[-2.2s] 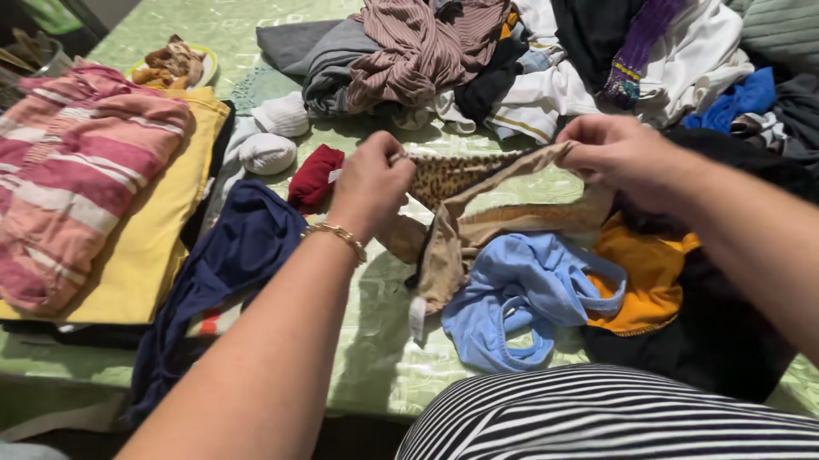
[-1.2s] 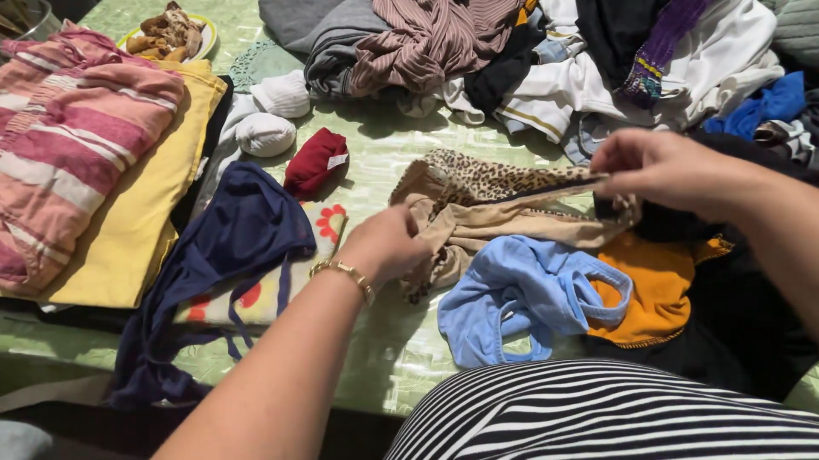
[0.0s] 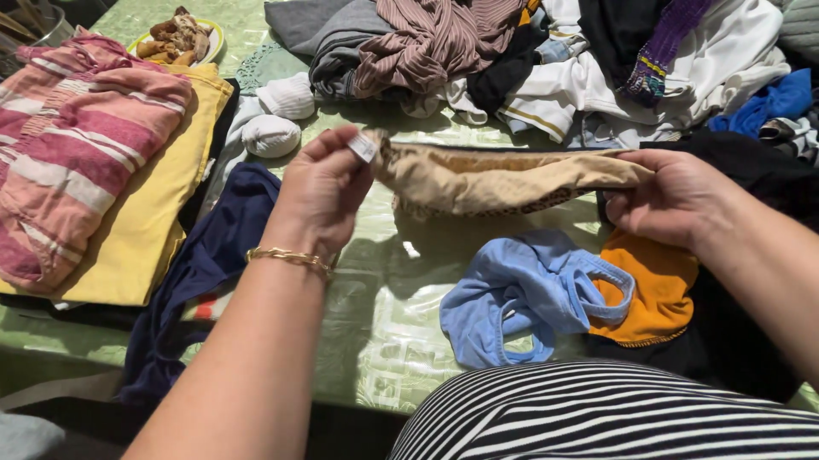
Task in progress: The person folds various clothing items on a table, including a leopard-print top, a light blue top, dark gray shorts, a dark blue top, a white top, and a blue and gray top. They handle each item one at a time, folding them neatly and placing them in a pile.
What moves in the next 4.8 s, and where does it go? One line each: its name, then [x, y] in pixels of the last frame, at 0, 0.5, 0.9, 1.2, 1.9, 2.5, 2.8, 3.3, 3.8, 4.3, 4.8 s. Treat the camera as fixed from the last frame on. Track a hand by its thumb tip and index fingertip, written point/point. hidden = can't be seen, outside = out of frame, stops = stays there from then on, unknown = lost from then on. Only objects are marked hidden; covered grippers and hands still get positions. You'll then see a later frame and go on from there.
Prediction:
leopard-print underwear: [493, 181] [482, 190] [490, 198] [488, 208] [486, 192] [474, 192] [474, 193] [476, 192] [489, 196] [505, 201] [518, 222]
left hand: [357, 145]/[345, 127] [339, 195]/[325, 182] [361, 229]/[366, 225] [436, 259]/[434, 266] [476, 270]/[466, 248] [474, 237]/[472, 231] [488, 247]/[476, 237] [485, 258]/[479, 253] [459, 220]/[456, 216] [422, 166]/[445, 146] [481, 228]/[465, 208]
right hand: [623, 155]/[609, 156] [641, 168]/[618, 140] [626, 169]/[606, 166] [574, 167]/[582, 142] [508, 202]/[522, 230] [521, 209]/[509, 197] [516, 213]/[506, 204] [516, 212]/[510, 200] [530, 207]/[530, 197] [563, 159]/[541, 148] [570, 207]/[547, 182]

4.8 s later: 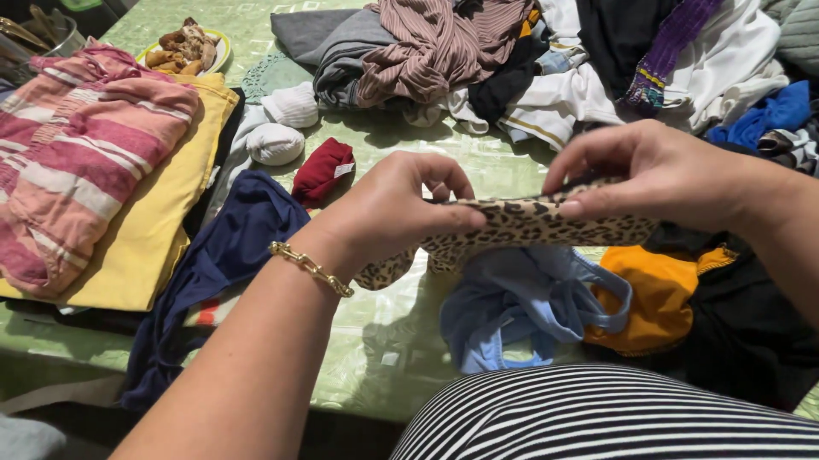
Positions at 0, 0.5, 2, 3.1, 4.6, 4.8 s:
leopard-print underwear: [518, 225] [517, 211] [531, 224] [521, 215] [565, 227] [534, 240]
left hand: [481, 230]/[466, 210] [438, 185]/[456, 170] [512, 210]/[497, 195] [506, 173]/[499, 161] [553, 199]/[511, 184] [539, 230]/[505, 181]
right hand: [570, 210]/[547, 186] [575, 205]/[548, 187] [596, 177]/[575, 181] [580, 171]/[560, 174] [534, 212]/[511, 204] [528, 214]/[505, 200]

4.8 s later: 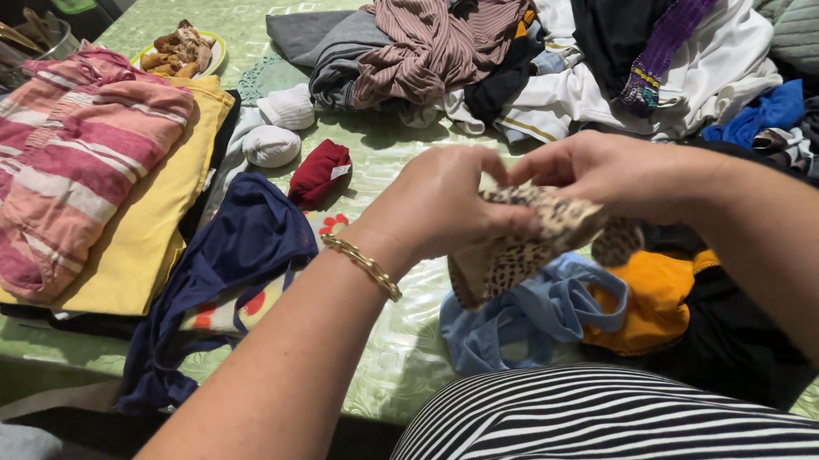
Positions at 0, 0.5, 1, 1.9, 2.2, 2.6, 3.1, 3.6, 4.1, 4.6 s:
leopard-print underwear: [531, 236] [507, 174] [487, 181] [478, 153] [523, 155] [549, 158] [522, 152] [536, 167] [555, 103] [518, 136]
left hand: [536, 226]/[502, 178] [491, 189]/[461, 200] [465, 170]/[496, 159] [462, 127]/[436, 124] [531, 154]/[509, 157] [531, 162]/[523, 160] [496, 96]/[511, 94] [501, 158]/[511, 143] [577, 106]/[561, 135] [487, 132]/[503, 129]
right hand: [525, 210]/[502, 197] [528, 157]/[525, 136] [495, 230]/[481, 149] [511, 172]/[486, 171] [542, 148]/[525, 152] [573, 113]/[572, 81] [534, 137]/[513, 142] [573, 130]/[553, 89] [562, 107]/[536, 116] [531, 147]/[542, 152]

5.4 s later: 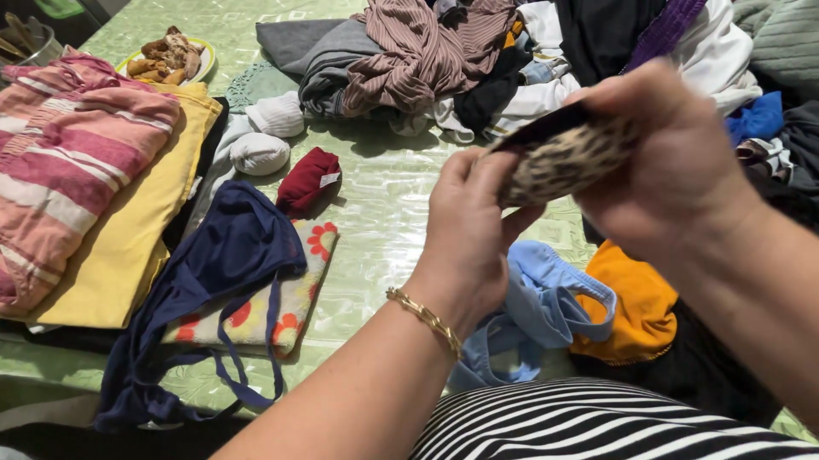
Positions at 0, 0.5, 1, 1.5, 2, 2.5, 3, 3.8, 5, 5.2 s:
leopard-print underwear: [563, 156] [517, 184] [537, 184] [451, 200] [331, 168] [351, 185] stops
light blue underwear: [537, 304] [537, 304] [537, 304] [537, 304] [475, 301] [517, 221] [481, 237] [530, 294] [519, 219] [514, 240]
left hand: [520, 152]/[513, 158] [471, 136]/[485, 149] [501, 190]/[499, 190] [412, 189]/[418, 193] [327, 197]/[320, 185] [464, 229]/[474, 222] [389, 226]/[377, 209] [519, 238]/[535, 216] [391, 142]/[390, 126] [398, 160]/[407, 139]
right hand: [606, 84]/[587, 104] [561, 145]/[552, 150] [569, 115]/[574, 126] [529, 152]/[526, 165] [512, 332]/[491, 281] [565, 128]/[539, 139] [559, 184]/[554, 165] [511, 200]/[489, 198] [631, 183]/[601, 193] [647, 177]/[625, 187]

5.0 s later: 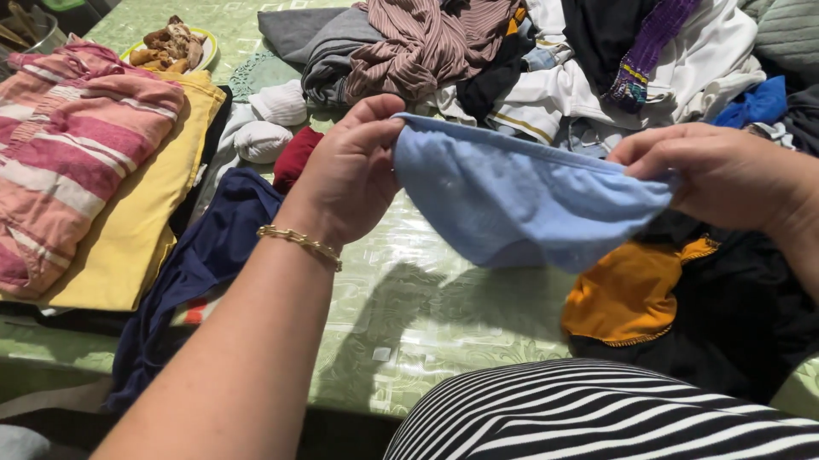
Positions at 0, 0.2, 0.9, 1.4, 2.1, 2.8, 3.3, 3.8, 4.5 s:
light blue underwear: [525, 194] [519, 215] [474, 101] [465, 188] [473, 207] [465, 207] [466, 203] [471, 199] [464, 196]
left hand: [396, 121]/[395, 105] [403, 137]/[413, 116] [368, 141]/[365, 67] [417, 283]/[431, 268] [409, 258]/[402, 255] [453, 230]/[431, 213] [420, 239]/[448, 197] [464, 265]/[461, 260] [449, 247]/[460, 253]
right hand: [637, 162]/[607, 173] [653, 155]/[630, 166] [627, 134]/[633, 73] [581, 247]/[565, 237] [553, 228]/[548, 221] [489, 226]/[476, 205] [518, 216]/[490, 186] [502, 269]/[487, 245] [510, 245]/[499, 240]

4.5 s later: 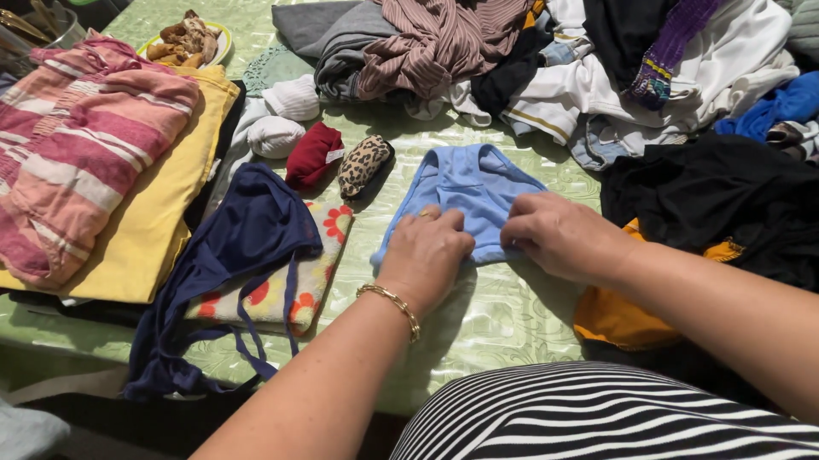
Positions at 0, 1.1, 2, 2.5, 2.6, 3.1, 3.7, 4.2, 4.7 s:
light blue underwear: [471, 198] [501, 261] [518, 263] [518, 247] [525, 246] [555, 265] [535, 256] [513, 245] [487, 180]
left hand: [456, 250]/[467, 256] [494, 256]/[486, 226] [508, 241]/[494, 232] [496, 174]/[501, 191] [509, 199]/[496, 210] [522, 181]/[540, 214] [533, 205]/[512, 192] [498, 228]/[465, 225] [483, 174]/[493, 180]
right hand: [518, 248]/[507, 243] [525, 265]/[519, 247] [543, 217]/[537, 229] [522, 208]/[516, 207] [531, 200]/[520, 210] [527, 207]/[514, 222] [528, 225]/[506, 218] [529, 205]/[513, 182] [489, 252]/[492, 176]

